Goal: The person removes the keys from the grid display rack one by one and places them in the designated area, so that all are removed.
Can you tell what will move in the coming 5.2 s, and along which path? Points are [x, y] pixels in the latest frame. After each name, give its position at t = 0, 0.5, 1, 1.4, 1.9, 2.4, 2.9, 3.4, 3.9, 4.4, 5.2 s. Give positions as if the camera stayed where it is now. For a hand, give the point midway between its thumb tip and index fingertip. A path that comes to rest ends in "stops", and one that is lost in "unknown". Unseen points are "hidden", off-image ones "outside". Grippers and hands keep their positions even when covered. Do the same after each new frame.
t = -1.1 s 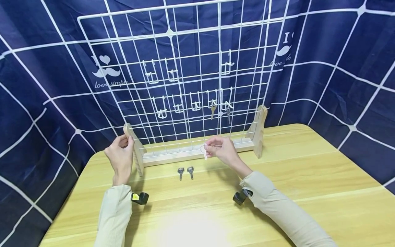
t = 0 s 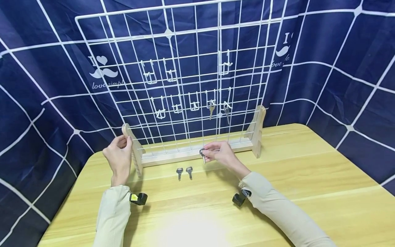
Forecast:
small metal key: [202, 154] [203, 157] [202, 162] [200, 166] [198, 170] stops
right hand: [208, 152] [209, 156] [207, 160] [206, 164] [204, 167] [204, 168] [204, 168] [203, 169] [204, 166] [211, 138] [215, 115]

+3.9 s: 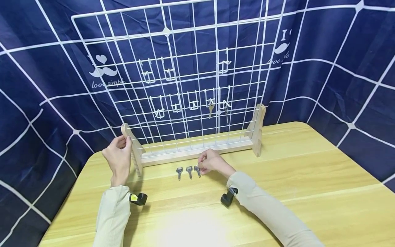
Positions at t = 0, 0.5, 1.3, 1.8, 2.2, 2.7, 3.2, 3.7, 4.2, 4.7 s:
small metal key: [211, 109] [211, 109] [211, 109] [212, 111] [214, 114] [213, 114] [212, 114] [214, 112] [213, 115] [212, 118]
right hand: [204, 165] [210, 137] [214, 114] [217, 113] [221, 110] [220, 111] [222, 111] [223, 110] [221, 112] [221, 116]

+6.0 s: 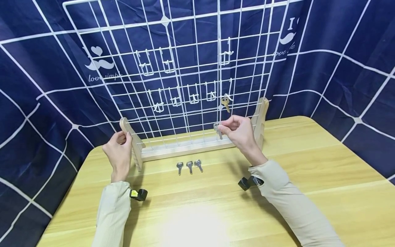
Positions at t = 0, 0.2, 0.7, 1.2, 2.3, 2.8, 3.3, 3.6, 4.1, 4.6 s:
small metal key: [218, 129] [217, 131] [215, 136] [212, 146] [205, 160] [206, 162] stops
right hand: [226, 127] [225, 129] [222, 133] [218, 143] [210, 156] [211, 158] [211, 159] [211, 159] [214, 159] [218, 158]

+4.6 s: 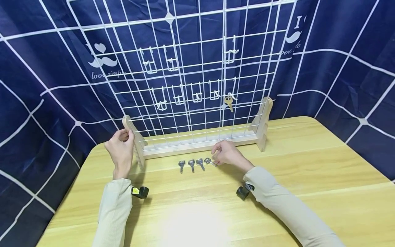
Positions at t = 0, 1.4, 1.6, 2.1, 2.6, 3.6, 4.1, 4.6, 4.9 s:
small metal key: [229, 102] [229, 102] [229, 102] [229, 102] [228, 103] [231, 105] [237, 103] [240, 106] [240, 109]
right hand: [220, 157] [216, 156] [223, 139] [242, 105] [236, 102] [240, 104] [247, 103] [251, 105] [251, 108]

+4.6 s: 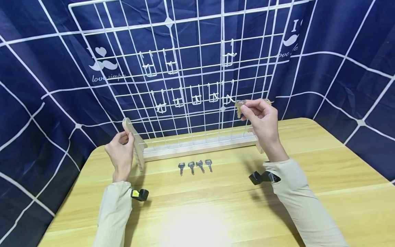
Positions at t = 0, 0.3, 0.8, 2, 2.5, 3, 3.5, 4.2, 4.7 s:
small metal key: [239, 108] [239, 110] [232, 117] [218, 161] [218, 163] [215, 163] [216, 163] [217, 163] hidden
right hand: [250, 107] [250, 110] [240, 114] [224, 159] stops

